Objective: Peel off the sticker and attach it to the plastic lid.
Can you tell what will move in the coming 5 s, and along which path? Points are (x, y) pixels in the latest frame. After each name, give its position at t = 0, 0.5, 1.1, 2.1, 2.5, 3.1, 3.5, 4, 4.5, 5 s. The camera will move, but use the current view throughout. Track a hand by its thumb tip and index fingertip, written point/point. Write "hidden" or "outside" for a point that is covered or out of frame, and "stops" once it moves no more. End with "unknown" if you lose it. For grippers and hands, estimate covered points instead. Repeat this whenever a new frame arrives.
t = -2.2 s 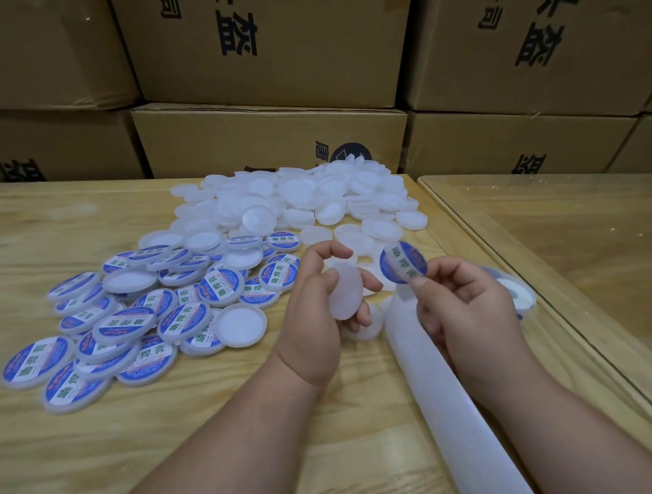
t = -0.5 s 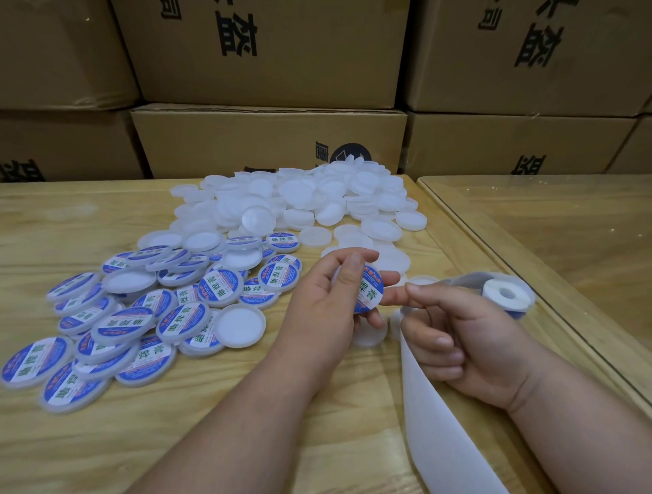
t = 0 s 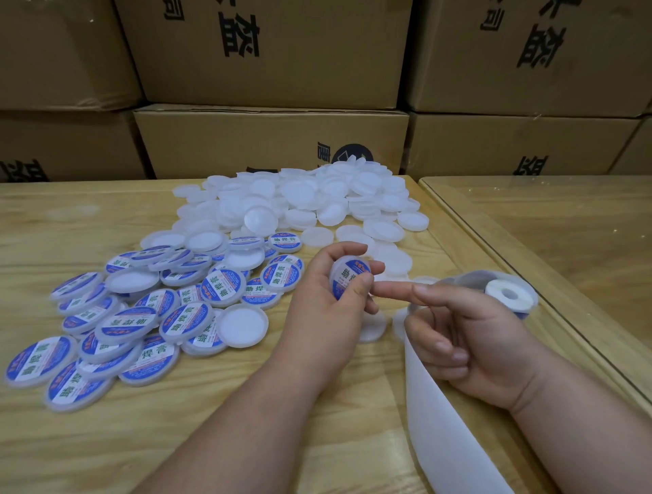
translucent plastic lid: (350, 278) (321, 262) (238, 290) stops
round blue sticker: (351, 278) (321, 262) (238, 289) stops
translucent plastic lid: (369, 325) (369, 325) (369, 325) (367, 295) (377, 307) (374, 307) (367, 301) (343, 286) (374, 304) (346, 287)
round blue sticker: hidden hidden hidden (414, 309) (414, 298) hidden hidden hidden (407, 312) (383, 301)
left hand: (365, 274)/(367, 250) (293, 235)/(323, 237) (281, 253)/(210, 240) (376, 295)/(396, 278) (417, 306)/(415, 281) (411, 303)/(410, 273) (391, 299)/(410, 278) (359, 280)/(377, 265) (400, 303)/(413, 281) (364, 284)/(381, 266)
right hand: (412, 292)/(366, 293) (423, 286)/(405, 273) (420, 278)/(423, 302) (413, 276)/(409, 291) (418, 277)/(411, 294) (414, 288)/(419, 295) (415, 284)/(413, 301) (440, 309)/(443, 312) (433, 302)/(408, 284) (435, 290)/(433, 311)

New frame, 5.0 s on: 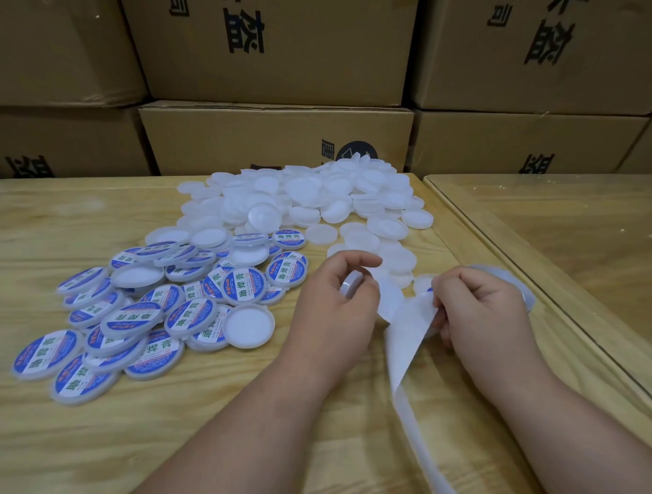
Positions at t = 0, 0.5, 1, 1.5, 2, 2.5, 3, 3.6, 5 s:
translucent plastic lid: (351, 283) (340, 277) (352, 296) (355, 282) (362, 285) (363, 288) (353, 278) (291, 248) (210, 281)
round blue sticker: (388, 298) (387, 276) (398, 272) (401, 281) (367, 292) (367, 290) (354, 278) (291, 248) (210, 280)
sticker roll with trailing white backing strip: (511, 290) (509, 293) (512, 293) (503, 291) (501, 293) (501, 293) (501, 294) (438, 359) (446, 370)
left hand: (368, 281)/(386, 263) (363, 274)/(379, 265) (342, 277)/(356, 261) (335, 255)/(362, 252) (354, 288)/(376, 260) (356, 280)/(378, 260) (362, 288)/(363, 251) (284, 244)/(279, 218) (399, 329)/(416, 301)
right hand: (440, 287)/(438, 309) (407, 291)/(406, 271) (410, 281)/(414, 280) (432, 277)/(427, 300) (419, 284)/(384, 299) (421, 282)/(384, 297) (421, 285)/(380, 280) (451, 281)/(455, 273) (443, 286)/(448, 290)

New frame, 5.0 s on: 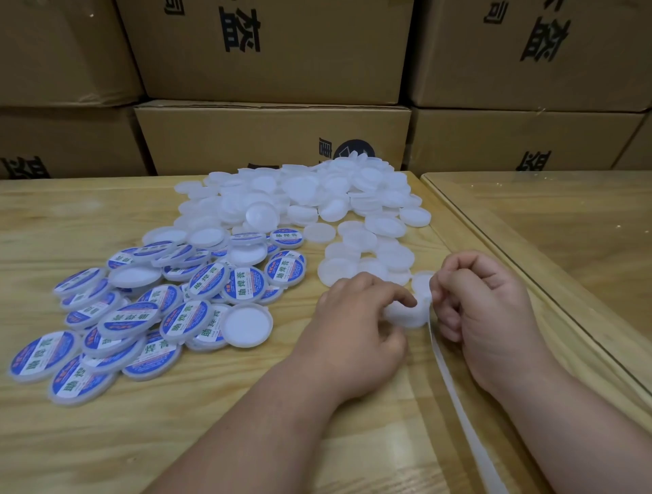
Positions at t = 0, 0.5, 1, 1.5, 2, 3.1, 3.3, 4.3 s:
translucent plastic lid: (407, 311) (401, 325) (379, 305) hidden hidden (385, 318) (388, 326) (360, 298)
sticker roll with trailing white backing strip: (444, 367) (520, 296) (516, 293) (513, 292) (429, 367) (526, 274) (522, 273) (512, 272)
left hand: (398, 327)/(414, 299) (419, 332)/(412, 309) (382, 310)/(408, 280) (355, 310)/(404, 264) (404, 330)/(425, 273) (397, 331)/(430, 288) (400, 341)/(440, 301) (401, 288)/(394, 250)
right hand: (441, 283)/(446, 288) (440, 293)/(447, 293) (425, 289)/(425, 291) (419, 279)/(414, 284) (434, 266)/(432, 275) (456, 265)/(464, 251) (437, 268)/(447, 259) (433, 265)/(451, 256)

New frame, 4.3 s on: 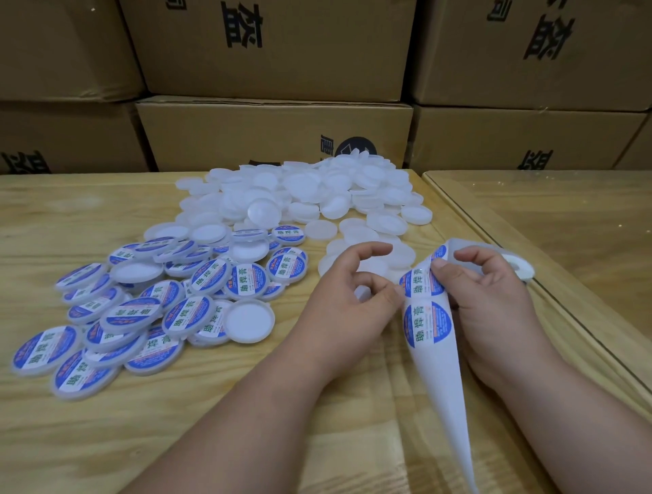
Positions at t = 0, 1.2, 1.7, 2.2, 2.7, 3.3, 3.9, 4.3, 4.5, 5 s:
translucent plastic lid: (363, 293) (373, 299) (374, 301) (342, 280) (345, 284) (347, 289) (360, 278) stops
round blue sticker: (427, 324) (412, 297) (394, 288) (377, 278) (394, 281) (408, 256) (410, 253) (366, 286) stops
left hand: (403, 285)/(396, 247) (430, 310)/(418, 269) (414, 298)/(418, 264) (363, 278)/(383, 252) (371, 286)/(394, 271) (355, 282)/(350, 253) (349, 263)/(373, 246) (351, 270)/(377, 248) (345, 274)/(373, 250) (354, 274)/(375, 248)
right hand: (435, 262)/(453, 253) (412, 280)/(396, 301) (410, 287)/(399, 305) (412, 303)/(405, 272) (410, 286)/(409, 269) (420, 271)/(422, 269) (437, 260)/(427, 273) (424, 278)/(376, 294) stops

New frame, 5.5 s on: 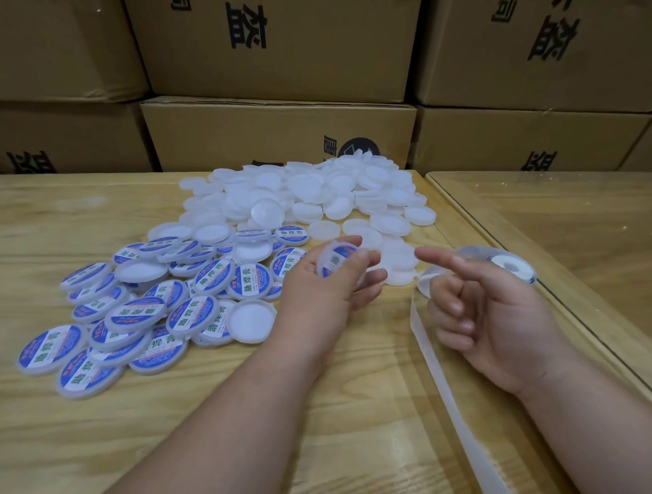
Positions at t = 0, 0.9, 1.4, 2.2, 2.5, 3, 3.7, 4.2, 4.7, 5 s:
translucent plastic lid: (337, 261) (232, 283) stops
round blue sticker: (338, 261) (232, 282) stops
translucent plastic lid: (342, 269) (342, 269) (344, 267) (376, 300) (385, 287) (383, 292) (373, 284) (346, 272) (351, 272) (352, 273)
round blue sticker: hidden hidden hidden (411, 278) (407, 278) (401, 277) (390, 276) (380, 279) (394, 277) (398, 278)
left hand: (363, 247)/(358, 238) (304, 238)/(320, 227) (373, 294)/(374, 254) (374, 301)/(377, 264) (387, 290)/(397, 259) (405, 299)/(407, 282) (394, 280)/(402, 264) (358, 276)/(377, 260) (373, 275)/(393, 269) (374, 278)/(396, 272)
right hand: (445, 262)/(412, 255) (410, 291)/(392, 299) (413, 280)/(415, 309) (424, 291)/(411, 285) (416, 277)/(412, 291) (394, 300)/(389, 307) (417, 316)/(393, 291) (434, 311)/(414, 280) (416, 282)/(422, 268) (409, 279)/(418, 271)

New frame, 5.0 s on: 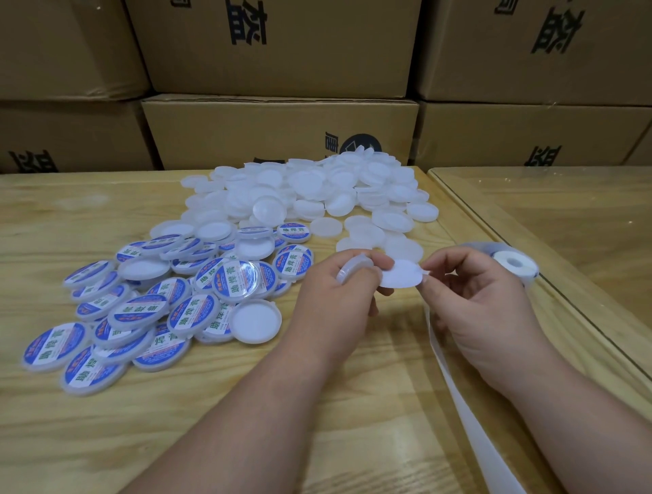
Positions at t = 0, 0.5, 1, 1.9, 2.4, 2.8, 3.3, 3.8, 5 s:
translucent plastic lid: (354, 269) (360, 279) (365, 273) (381, 280) (376, 276) (368, 268) (346, 265) (291, 242) (294, 296)
round blue sticker: (400, 274) (412, 254) (400, 279) (388, 280) (380, 276) (371, 268) (350, 265) (291, 241) (294, 295)
translucent plastic lid: (382, 271) (382, 271) (382, 271) (382, 271) (382, 271) (382, 271) (382, 271) (382, 271) (391, 281)
left hand: (377, 274)/(399, 268) (358, 257)/(374, 242) (355, 249)/(387, 244) (381, 242)/(405, 250) (389, 261)/(398, 251) (394, 270)/(381, 243) (341, 223)/(371, 236) (321, 242)/(325, 239) (394, 304)/(394, 266)
right hand: (411, 275)/(421, 267) (424, 269)/(426, 271) (421, 278)/(445, 297) (416, 283)/(404, 284) (416, 283)/(389, 289) (415, 288)/(380, 280) (423, 282)/(402, 267) (435, 283)/(417, 268) (432, 264)/(429, 288)

